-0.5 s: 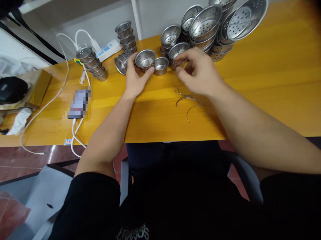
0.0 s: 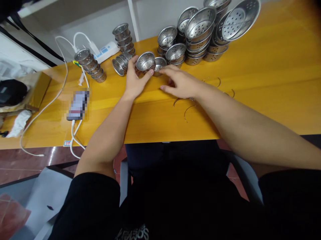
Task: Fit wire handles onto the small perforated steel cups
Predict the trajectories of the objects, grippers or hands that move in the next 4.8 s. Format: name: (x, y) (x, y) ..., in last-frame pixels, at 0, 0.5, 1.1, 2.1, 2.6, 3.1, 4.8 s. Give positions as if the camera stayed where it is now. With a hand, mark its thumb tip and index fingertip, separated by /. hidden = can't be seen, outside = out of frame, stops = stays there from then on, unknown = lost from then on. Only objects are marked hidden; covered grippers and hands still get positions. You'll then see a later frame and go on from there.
small perforated steel cup: (145, 63) (149, 64) (155, 70) (156, 59) stops
small perforated steel cup: (160, 65) (161, 70) (157, 80) (157, 70) stops
small perforated steel cup: (125, 63) (125, 63) (125, 63) (125, 63) (124, 62) (122, 67) (122, 74)
small perforated steel cup: (129, 61) (129, 61) (129, 61) (129, 61) (129, 62) (127, 68) (120, 81)
left hand: (151, 71)/(140, 52) (158, 73)/(147, 57) (159, 81)/(152, 62) (158, 75)/(150, 76) (132, 65)/(122, 70) (122, 55)/(115, 67) (153, 96)/(138, 86)
right hand: (156, 91)/(153, 75) (158, 91)/(154, 80) (160, 87)/(161, 80) (158, 94)/(155, 81) (160, 92)/(157, 83) (160, 93)/(159, 87) (160, 92)/(159, 88)

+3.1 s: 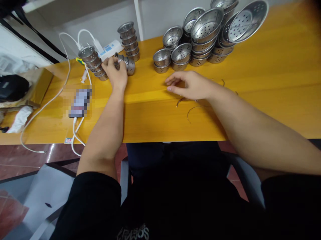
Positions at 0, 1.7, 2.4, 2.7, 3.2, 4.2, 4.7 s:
small perforated steel cup: (119, 63) (121, 64) (119, 63) (118, 61) (116, 54) (152, 68) (153, 70)
small perforated steel cup: (126, 65) (128, 71) (128, 72) hidden hidden (121, 68) (121, 68)
small perforated steel cup: (131, 66) (129, 77) (129, 78) (125, 76) stops
thin curved wire handle: hidden hidden hidden hidden hidden (181, 95) (183, 73)
left hand: (126, 53)/(119, 65) (158, 95)/(142, 85) (126, 62)/(119, 58) (125, 63)/(114, 56) (125, 55)/(108, 49) (160, 78)/(152, 60) (163, 81)/(152, 59)
right hand: (164, 93)/(162, 86) (164, 91)/(163, 88) (165, 91)/(164, 88) (164, 92)/(163, 89) (174, 83)/(173, 82) (187, 100)/(188, 99) (176, 79)/(180, 74)

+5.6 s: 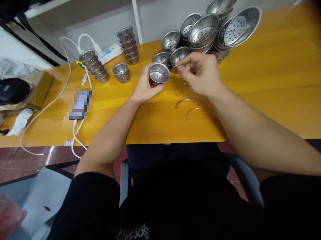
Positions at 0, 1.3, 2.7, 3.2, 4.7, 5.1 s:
small perforated steel cup: hidden (167, 80) (163, 77) (162, 75) (162, 77) (162, 78)
thin curved wire handle: (174, 65) (170, 74) (167, 73) (166, 75) (165, 77) (162, 79)
right hand: (170, 70)/(174, 71) (163, 74)/(169, 75) (162, 79)/(170, 75) (165, 83)/(167, 80) (165, 83)/(163, 82) (161, 84)/(159, 84)

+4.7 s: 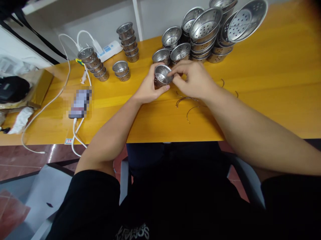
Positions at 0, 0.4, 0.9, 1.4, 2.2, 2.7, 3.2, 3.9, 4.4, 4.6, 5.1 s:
small perforated steel cup: (162, 75) (162, 76) (162, 76) (142, 50) (159, 51) stops
small perforated steel cup: (121, 69) (121, 69) (121, 69) (121, 69) (121, 69) (121, 69) (132, 69) (156, 71) (154, 73) stops
thin curved wire handle: (165, 75) (162, 77) (159, 77) hidden hidden hidden hidden hidden hidden hidden hidden
thin curved wire handle: hidden hidden hidden hidden hidden hidden hidden (181, 100) (177, 98) (179, 94) (185, 75)
left hand: (165, 89)/(163, 65) (167, 89)/(164, 65) (167, 86)/(163, 65) (147, 64)/(145, 45) (162, 60)/(154, 47) (130, 68)/(114, 53) unknown
right hand: (165, 81)/(164, 81) (161, 82)/(159, 82) (157, 91)/(156, 81) (179, 57)/(173, 58) (174, 60)/(173, 63) (170, 66)/(171, 70) (167, 70)/(168, 75) (187, 101)/(187, 94) (182, 102)/(185, 98) (182, 96)/(184, 92) (173, 69)/(182, 68)

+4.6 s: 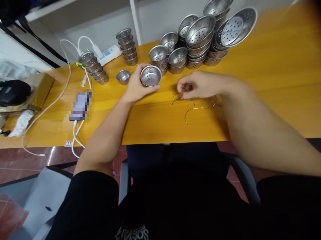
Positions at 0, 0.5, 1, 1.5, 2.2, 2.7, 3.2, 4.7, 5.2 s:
small perforated steel cup: (150, 77) (150, 78) (149, 78) (154, 76) (161, 78) (165, 80) (164, 83) (158, 80) (159, 80)
thin curved wire handle: (177, 96) (182, 78) (175, 68) (172, 66) (169, 71) (168, 77) (166, 81) (162, 80) (158, 81)
left hand: (160, 90)/(151, 69) (157, 93)/(151, 71) (159, 90)/(150, 72) (161, 87)/(154, 66) (165, 92)/(161, 70) (171, 97)/(165, 72) (170, 94)/(166, 78) (163, 92)/(160, 72) (163, 94)/(162, 72)
right hand: (180, 98)/(182, 94) (170, 73)/(179, 71) (169, 70)/(171, 71) (167, 70)/(169, 70) (162, 73)/(167, 75) (163, 77)/(166, 78) (162, 75)/(164, 78) (165, 86)/(163, 82) (161, 95)/(157, 86)

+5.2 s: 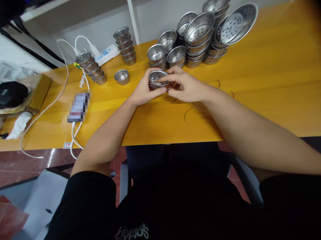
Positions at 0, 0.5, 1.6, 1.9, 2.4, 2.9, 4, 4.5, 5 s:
small perforated steel cup: (158, 79) (150, 71) (166, 26) (167, 29) stops
small perforated steel cup: (122, 77) (122, 77) (122, 77) (122, 77) (122, 77) (122, 75) (140, 76) (138, 76) (142, 72)
thin curved wire handle: hidden hidden hidden hidden hidden hidden (175, 96) (166, 82) (163, 74)
left hand: (162, 94)/(161, 71) (158, 82)/(148, 64) (161, 44)/(160, 22) (156, 48)/(161, 27) (138, 50)/(131, 40) (131, 84)/(115, 67) (148, 88)/(138, 69) (148, 86)/(138, 71) (148, 89)/(140, 63)
right hand: (160, 95)/(156, 85) (167, 68)/(169, 66) (168, 77)/(163, 78) (167, 78)/(162, 79) (168, 77)/(165, 78) (175, 76)/(170, 78) (178, 100)/(182, 99) (173, 88)/(171, 84) (163, 78)/(164, 78)

